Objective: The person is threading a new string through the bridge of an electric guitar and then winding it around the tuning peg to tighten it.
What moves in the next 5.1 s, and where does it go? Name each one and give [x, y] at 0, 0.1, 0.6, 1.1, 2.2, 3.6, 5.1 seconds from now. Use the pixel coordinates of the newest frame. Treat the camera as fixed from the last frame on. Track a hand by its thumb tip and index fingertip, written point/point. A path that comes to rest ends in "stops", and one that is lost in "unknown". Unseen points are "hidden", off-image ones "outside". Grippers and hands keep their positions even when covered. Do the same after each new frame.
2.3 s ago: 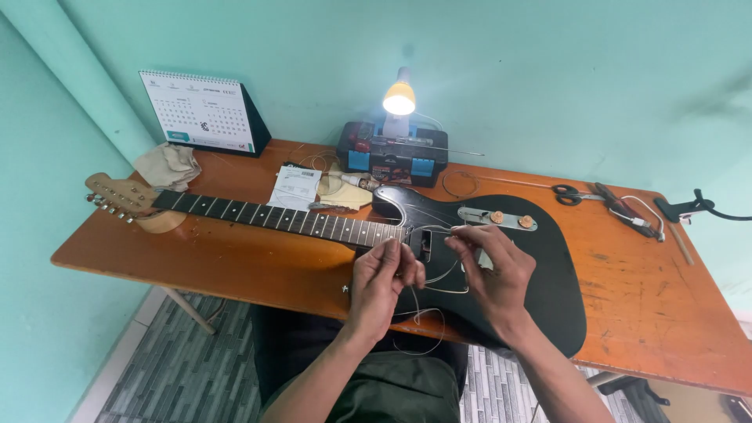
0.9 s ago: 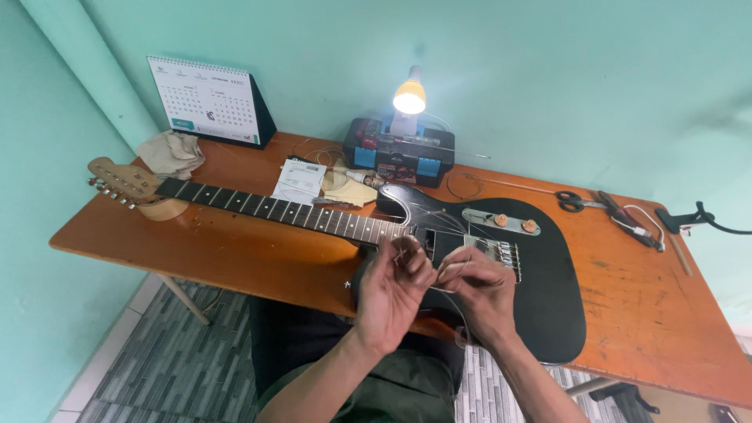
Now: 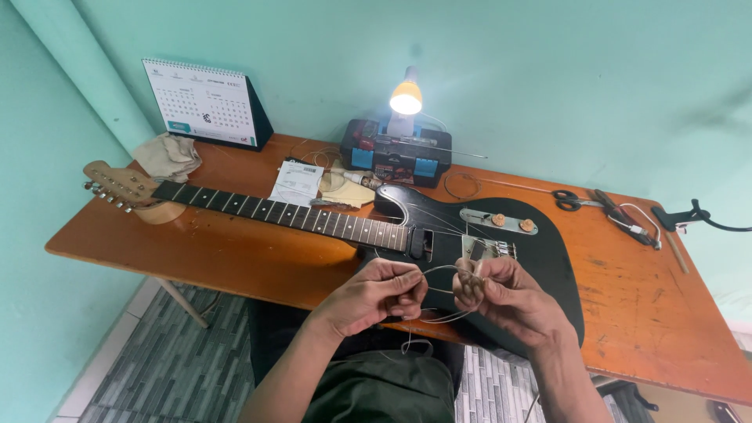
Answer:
coiled metal guitar string: [443, 295] [444, 291] [432, 255] [418, 254] [427, 238] [430, 247] [420, 264]
left hand: [419, 280]/[422, 301] [413, 270]/[419, 291] [398, 235]/[413, 242] [361, 224]/[377, 223] [401, 248]/[415, 245] [392, 246]/[413, 254] [394, 245]/[412, 266]
right hand: [484, 287]/[483, 299] [478, 284]/[490, 292] [441, 280]/[437, 243] [465, 277]/[450, 263] [569, 252]/[544, 254] [548, 234]/[514, 227] [553, 291]/[503, 323]

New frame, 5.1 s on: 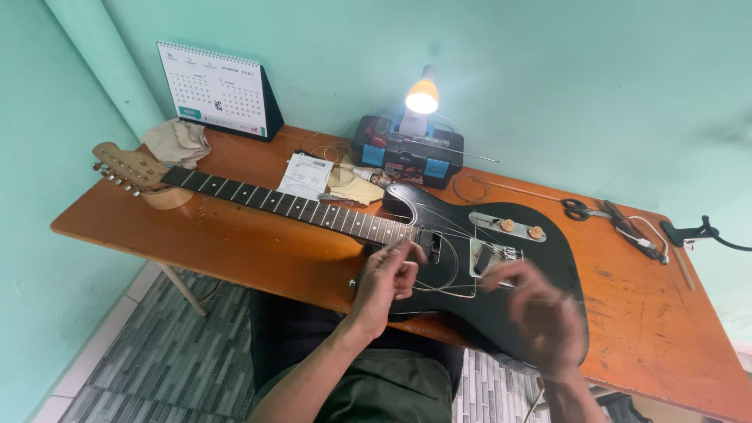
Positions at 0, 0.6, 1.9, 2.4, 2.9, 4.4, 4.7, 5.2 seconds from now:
coiled metal guitar string: [432, 263] [421, 258] [453, 290] [444, 308] [445, 277] [442, 279] [444, 301] [429, 284]
left hand: [406, 243]/[423, 266] [395, 242]/[410, 249] [449, 296]/[452, 306] [434, 295]/[416, 313] [416, 261]/[440, 256] [420, 257]/[441, 264] [439, 285]/[440, 284] [420, 258]/[427, 264]
right hand: [570, 299]/[514, 328] [554, 289]/[533, 292] [476, 357]/[466, 367] [491, 282]/[489, 273] [487, 265]/[487, 264] [452, 297]/[452, 296] [446, 280]/[448, 274] [449, 263]/[442, 246]

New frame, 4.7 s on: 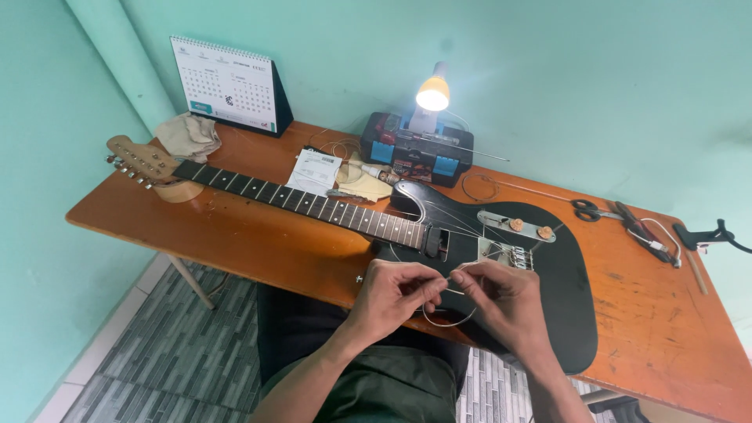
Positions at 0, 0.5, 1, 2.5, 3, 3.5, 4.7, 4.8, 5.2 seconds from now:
coiled metal guitar string: [449, 301] [434, 284] [425, 285] [431, 280] [428, 284] [424, 290] [431, 278] [431, 276] [446, 274]
left hand: [444, 285]/[445, 284] [425, 258]/[433, 264] [425, 263]/[432, 277] [434, 268]/[431, 247] [431, 260]/[423, 286] [424, 278]/[421, 303] [426, 262]/[428, 254] [426, 262]/[433, 255] [434, 246]/[452, 233]
right hand: [451, 280]/[453, 274] [454, 263]/[448, 246] [455, 264]/[436, 264] [452, 271]/[431, 239] [441, 275]/[423, 245] [451, 277]/[424, 272] [449, 291]/[444, 251] [454, 286]/[448, 251] [471, 279]/[489, 249]

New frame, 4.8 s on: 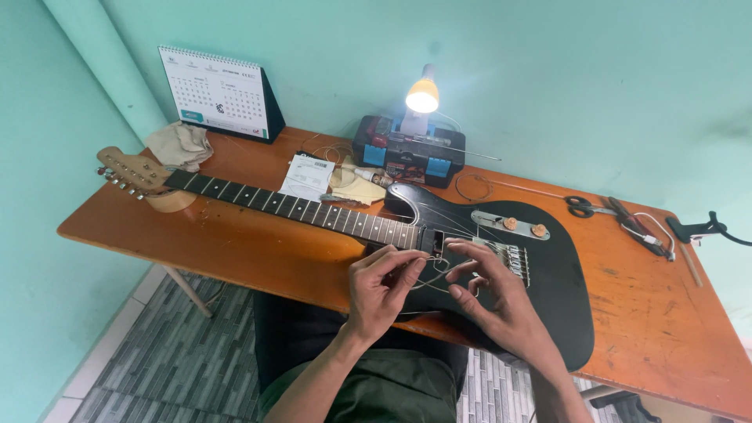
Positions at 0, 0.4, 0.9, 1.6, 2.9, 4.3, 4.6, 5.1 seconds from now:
coiled metal guitar string: [425, 277] [441, 275] [448, 268] [466, 276] [441, 325] [417, 294] [438, 319] [422, 303]
left hand: [421, 263]/[427, 256] [427, 248]/[446, 234] [439, 261]/[437, 243] [447, 275]/[456, 264] [438, 294]/[456, 291] [418, 283]/[420, 304] [427, 304]/[439, 314] [425, 274]/[435, 281]
right hand: [449, 286]/[443, 251] [466, 279]/[483, 249] [451, 277]/[481, 268] [458, 277]/[490, 245] [457, 310]/[452, 308] [492, 300]/[494, 288] [475, 306]/[471, 300] [459, 311]/[455, 308]

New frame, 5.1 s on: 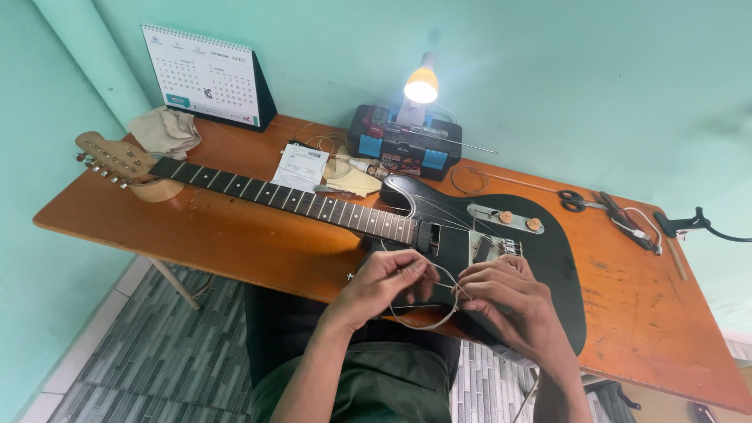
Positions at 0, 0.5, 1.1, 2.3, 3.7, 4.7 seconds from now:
coiled metal guitar string: [424, 296] [430, 302] [449, 327] [432, 327] [430, 315] [418, 337]
left hand: [427, 267]/[437, 274] [444, 274]/[447, 275] [453, 289]/[459, 294] [453, 294]/[449, 297] [447, 295]/[440, 314] [441, 294]/[448, 315]
right hand: [464, 305]/[458, 302] [460, 263]/[454, 264] [462, 289]/[463, 277] [462, 291]/[459, 290] [450, 288]/[450, 291] [455, 300]/[452, 298]

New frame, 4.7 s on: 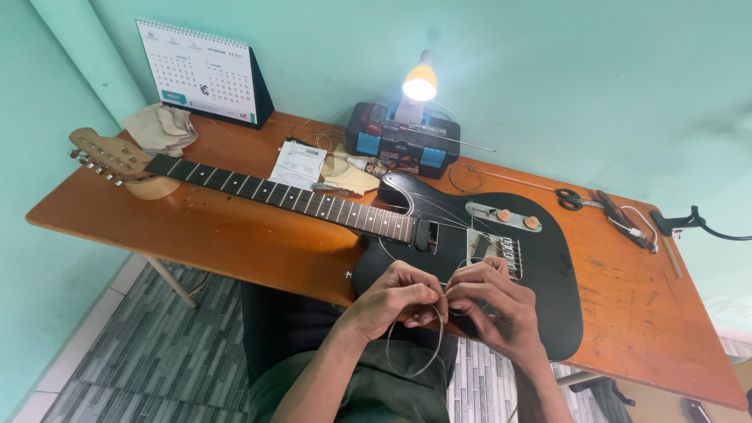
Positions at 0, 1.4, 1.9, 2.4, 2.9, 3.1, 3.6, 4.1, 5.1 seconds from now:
coiled metal guitar string: [416, 337] [422, 329] [424, 324] [421, 325] [424, 336] [422, 335] [422, 335] [430, 334] [428, 319]
left hand: [439, 294]/[446, 314] [444, 303]/[434, 322] [446, 307]/[428, 322] [439, 288]/[439, 309] [444, 301]/[447, 321] [443, 301]/[441, 323] [442, 297]/[447, 321] [446, 299]/[457, 326] [441, 300]/[439, 323]
right hand: [453, 300]/[450, 298] [461, 286]/[448, 297] [469, 300]/[447, 300] [449, 286]/[451, 295] [461, 279]/[451, 299] [463, 282]/[451, 299] [460, 283]/[450, 297] [457, 296]/[456, 299] [455, 278]/[452, 293]

